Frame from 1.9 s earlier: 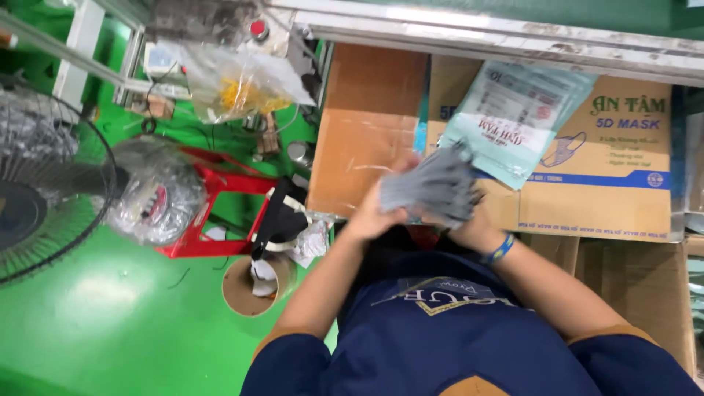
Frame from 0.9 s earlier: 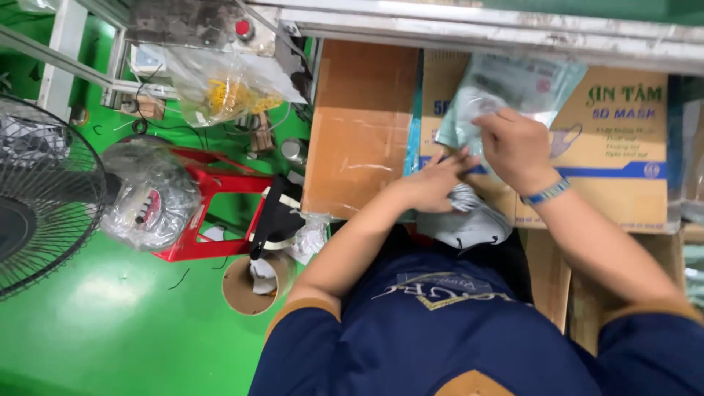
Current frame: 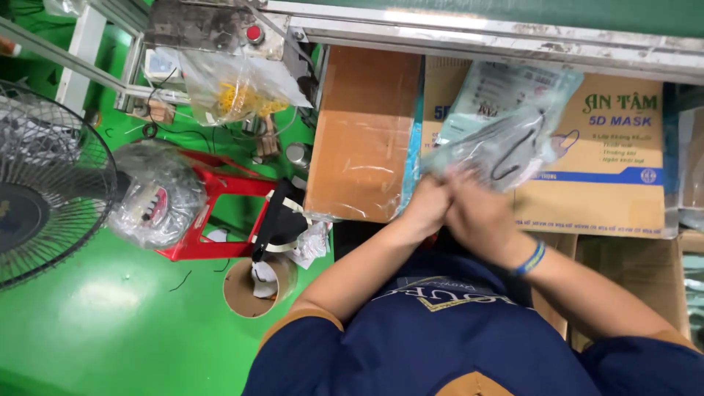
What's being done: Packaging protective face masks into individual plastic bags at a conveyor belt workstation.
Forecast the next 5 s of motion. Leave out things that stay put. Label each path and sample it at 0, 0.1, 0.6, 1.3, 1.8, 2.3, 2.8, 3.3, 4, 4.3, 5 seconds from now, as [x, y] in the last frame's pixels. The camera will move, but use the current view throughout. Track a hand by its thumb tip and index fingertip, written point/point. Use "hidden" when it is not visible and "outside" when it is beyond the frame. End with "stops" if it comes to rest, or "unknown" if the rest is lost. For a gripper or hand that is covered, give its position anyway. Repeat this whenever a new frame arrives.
stack of grey face masks: [493, 154] [499, 170] [496, 254] [496, 247] [650, 0] [674, 5] stops
teal plastic mask bag: [489, 152] [491, 170] [495, 245] [496, 239] outside [676, 10] stops
stack of grey face masks: hidden hidden hidden hidden outside outside [443, 143] [410, 173] [401, 224] [465, 193] [472, 165]
teal plastic mask bag: [508, 99] [508, 99] [508, 99] [508, 99] [508, 99] [508, 99] [508, 99] [508, 99] [508, 99] [506, 106] [515, 125]
left hand: [465, 177]/[472, 178] [456, 181]/[468, 171] [476, 222]/[478, 184] [474, 221]/[468, 211] outside outside [442, 182]/[434, 106] [414, 194]/[399, 145] [399, 206]/[404, 177] [453, 200]/[473, 143] [451, 172]/[463, 150]
right hand: [456, 200]/[454, 161] [457, 226]/[448, 196] [504, 218]/[494, 206] [536, 216]/[516, 203] [655, 70]/[653, 78] [468, 80]/[524, 4] [437, 166]/[445, 141] [417, 188]/[416, 162] [487, 161]/[486, 139] [491, 152]/[494, 145] [516, 135]/[498, 129]

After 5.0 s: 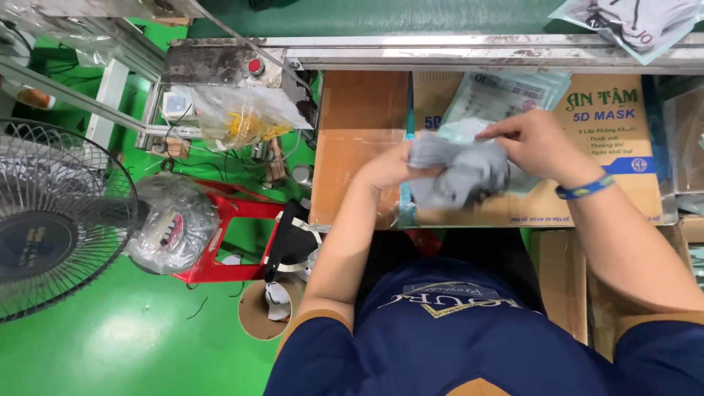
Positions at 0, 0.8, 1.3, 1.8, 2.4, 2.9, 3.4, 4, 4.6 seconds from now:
stack of grey face masks: [460, 173] [497, 248] [481, 247] [482, 252] [542, 190] [601, 4] stops
teal plastic mask bag: [500, 132] [491, 241] [480, 238] [481, 244] [550, 168] [608, 5] stops
stack of grey face masks: hidden hidden outside outside outside outside outside [404, 180] [389, 197]
left hand: [442, 180]/[453, 159] [482, 253]/[482, 234] [450, 222]/[451, 214] [448, 240]/[443, 234] [435, 187]/[427, 181] outside outside [405, 199]/[399, 149] [394, 197]/[387, 160]
right hand: [503, 141]/[485, 137] [474, 227]/[466, 210] [487, 222]/[482, 212] [510, 229]/[504, 221] [590, 120]/[593, 135] [579, 60]/[605, 21] [455, 77]/[473, 26] [416, 194]/[421, 156] [409, 203]/[402, 161]

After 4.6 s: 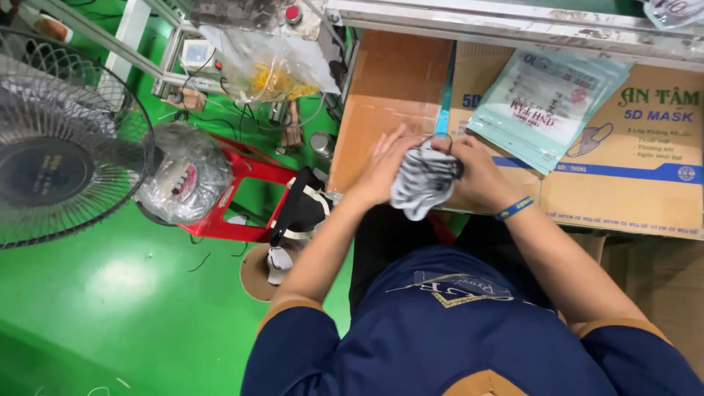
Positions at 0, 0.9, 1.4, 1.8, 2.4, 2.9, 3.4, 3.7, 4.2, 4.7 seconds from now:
stack of grey face masks: [426, 178] [470, 186] [491, 192] [499, 199] [514, 128] [519, 239] [523, 229] [509, 238] [492, 229] outside
teal plastic mask bag: [539, 108] [539, 108] [531, 101] [544, 97] [567, 132] [517, 234] [522, 222] [509, 233] [493, 220] outside
left hand: [421, 180]/[418, 141] [441, 207]/[445, 186] [482, 190]/[501, 145] [490, 195]/[491, 168] [496, 145]/[498, 137] [492, 242]/[500, 240] [499, 217]/[500, 208] [482, 221]/[481, 215] [462, 217]/[458, 213] [444, 167]/[441, 153]
right hand: [436, 188]/[436, 143] [451, 214]/[450, 200] [516, 151]/[518, 145] [523, 117]/[515, 109] [491, 155]/[505, 112] [494, 223]/[493, 193] [519, 217]/[509, 207] [535, 223]/[522, 210] [533, 211]/[529, 180] outside

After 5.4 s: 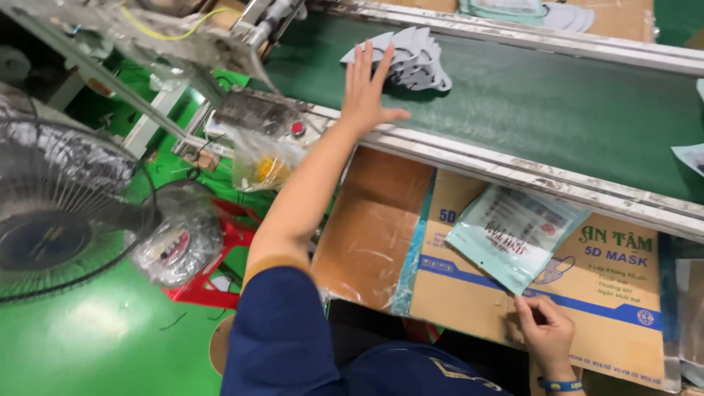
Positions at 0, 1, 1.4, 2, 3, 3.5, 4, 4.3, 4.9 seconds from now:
stack of grey face masks: [405, 61] [467, 254] [435, 262] [430, 275] [397, 247] [462, 315] [463, 295] [479, 243] [510, 251]
teal plastic mask bag: [515, 234] [515, 234] [515, 234] [515, 234] [511, 238] [517, 228] [511, 240] [530, 256] [508, 249]
left hand: [407, 117]/[387, 47] [426, 257]/[405, 190] [409, 286]/[412, 246] [414, 310]/[419, 256] [387, 253]/[389, 243] [460, 320]/[481, 268] [442, 298]/[461, 279] [450, 269]/[457, 254] [463, 290]/[474, 275]
right hand: [520, 302]/[522, 304] [469, 294]/[471, 274] [433, 316]/[442, 272] [420, 303]/[434, 276] [487, 281]/[487, 270] [496, 267]/[503, 260] [505, 262]/[493, 255] [469, 278]/[474, 250] [459, 308]/[462, 273]

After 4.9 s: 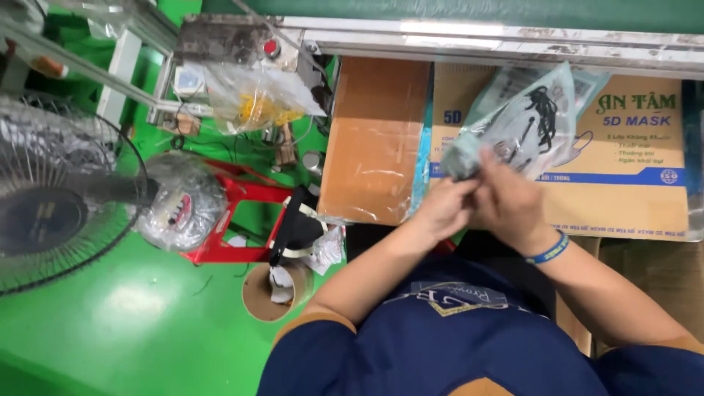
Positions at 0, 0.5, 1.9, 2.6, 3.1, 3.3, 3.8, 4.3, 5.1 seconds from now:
stack of grey face masks: [517, 132] [493, 226] [525, 156] outside outside outside outside hidden hidden
teal plastic mask bag: [517, 126] [494, 218] [528, 135] outside outside outside outside hidden hidden
stack of grey face masks: hidden hidden outside outside outside outside [477, 118] [422, 198] [400, 181]
left hand: [476, 178]/[485, 161] [471, 214]/[470, 202] [413, 165]/[418, 153] [405, 132]/[398, 99] outside outside [435, 164]/[399, 82] [425, 199]/[419, 156] [388, 161]/[386, 151]
right hand: [477, 188]/[477, 151] [504, 206]/[500, 195] [597, 107]/[607, 98] [534, 167]/[529, 170] [533, 171]/[531, 167] [545, 148]/[544, 150] [468, 171]/[473, 143] [443, 198]/[434, 169] [503, 144]/[505, 130]

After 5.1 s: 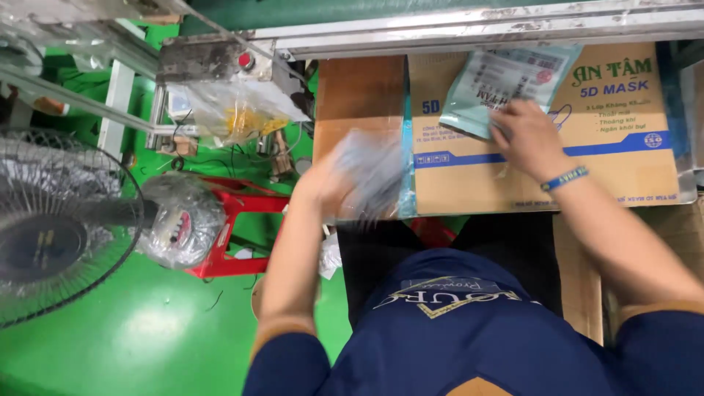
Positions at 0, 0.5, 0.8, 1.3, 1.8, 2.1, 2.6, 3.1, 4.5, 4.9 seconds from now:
stack of grey face masks: [368, 174] [468, 176] [479, 196] [435, 155] [437, 134] [444, 138] [454, 192] [452, 218] [464, 228] [443, 234]
teal plastic mask bag: [504, 90] [506, 93] [500, 96] [506, 123] [505, 121] [510, 122] [504, 184] [489, 222] [508, 230] [495, 224]
left hand: [379, 157]/[377, 148] [455, 181]/[477, 133] [476, 199]/[483, 173] [416, 157]/[426, 132] [438, 151]/[437, 138] [452, 162]/[460, 152] [483, 195]/[498, 178] [461, 208]/[458, 197] [471, 223]/[465, 216] [448, 219]/[442, 212]
right hand: [490, 130]/[490, 117] [484, 143]/[492, 140] [500, 114]/[507, 103] [492, 127]/[477, 120] [444, 162]/[447, 121] [464, 167]/[460, 130] [473, 217]/[469, 193] [498, 201]/[490, 193] [527, 218]/[518, 208] [526, 211]/[519, 191]

